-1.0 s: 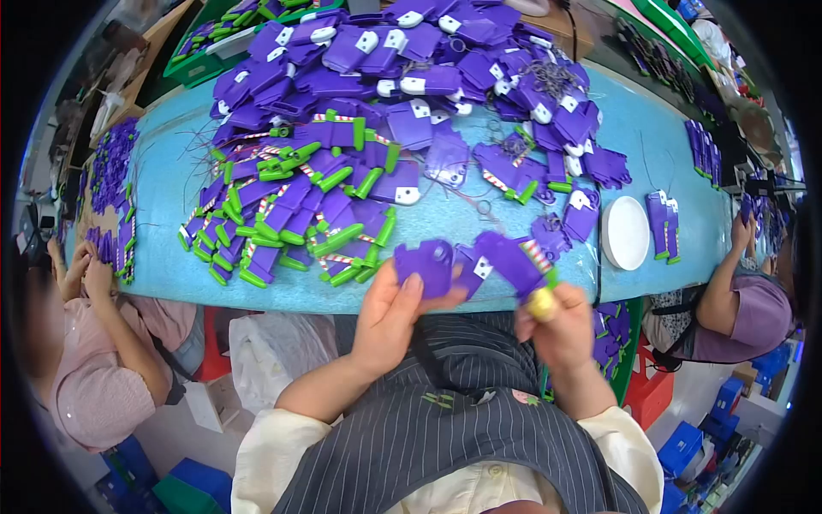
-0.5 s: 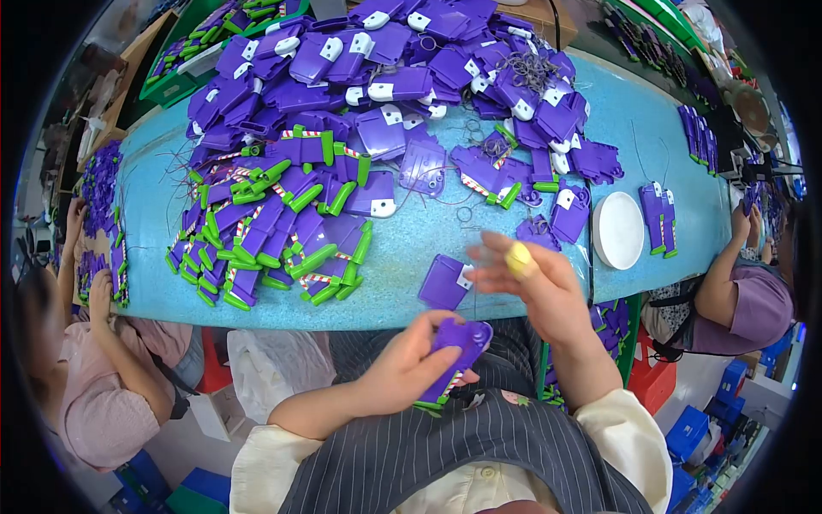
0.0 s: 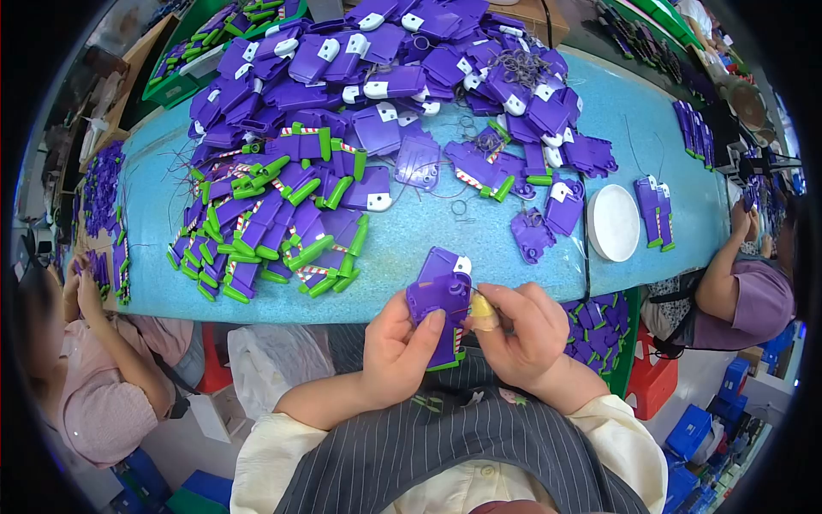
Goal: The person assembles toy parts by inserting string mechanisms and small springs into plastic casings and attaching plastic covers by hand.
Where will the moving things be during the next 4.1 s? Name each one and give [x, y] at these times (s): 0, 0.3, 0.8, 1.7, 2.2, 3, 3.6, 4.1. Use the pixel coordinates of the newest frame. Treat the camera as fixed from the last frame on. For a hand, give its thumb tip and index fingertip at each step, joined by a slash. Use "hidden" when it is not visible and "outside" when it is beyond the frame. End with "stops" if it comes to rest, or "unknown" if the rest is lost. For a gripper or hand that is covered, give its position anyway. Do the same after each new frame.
purple plastic casing half: [438, 297] [445, 306] [456, 325] [417, 289] [391, 296] [492, 285] [500, 302] [510, 341]
purple wing piece with green tip, stripes and string: [444, 347] [453, 349] [448, 345] [440, 336] [419, 349] [494, 339] [498, 353] [499, 365]
small metal spring: [459, 208] [459, 208] [459, 208] [459, 208] [530, 222] [624, 245] [526, 303] [536, 340]
left hand: [438, 319]/[448, 290] [446, 329]/[454, 295] [443, 340]/[457, 311] [426, 315]/[419, 276] [397, 316]/[405, 285] [493, 303]/[502, 276] [495, 334]/[510, 296] [492, 359]/[514, 337]
right hand: [475, 309]/[487, 290] [476, 308]/[488, 292] [476, 283]/[468, 278] [441, 303]/[436, 278] [467, 232]/[464, 209] [640, 262]/[645, 251] [545, 316]/[542, 300] [553, 346]/[558, 327]

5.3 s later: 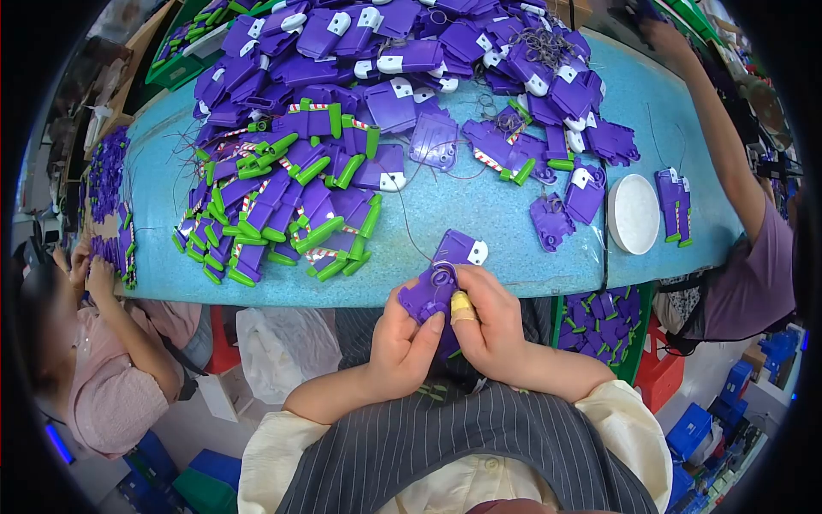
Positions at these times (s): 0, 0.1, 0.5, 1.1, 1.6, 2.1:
purple plastic casing half: [428, 290] [424, 291] [407, 316] [459, 314] [471, 318] [484, 323]
purple wing piece with green tip, stripes and string: [447, 341] [447, 339] [438, 365] [466, 363] [467, 364] hidden
purple cover with white corner: [459, 253] [459, 253] [459, 253] [487, 313] [479, 312] [489, 315]
small metal spring: [441, 276] [438, 277] [417, 301] hidden hidden hidden
left hand: [436, 321]/[432, 278] [436, 321]/[431, 279] [415, 340]/[415, 300] [471, 346]/[484, 297] [473, 331]/[481, 308] [485, 330]/[490, 309]
right hand: [456, 305]/[451, 276] [454, 304]/[448, 277] [457, 315]/[462, 280] [503, 311]/[491, 284] [491, 314]/[500, 270] [507, 326]/[524, 308]

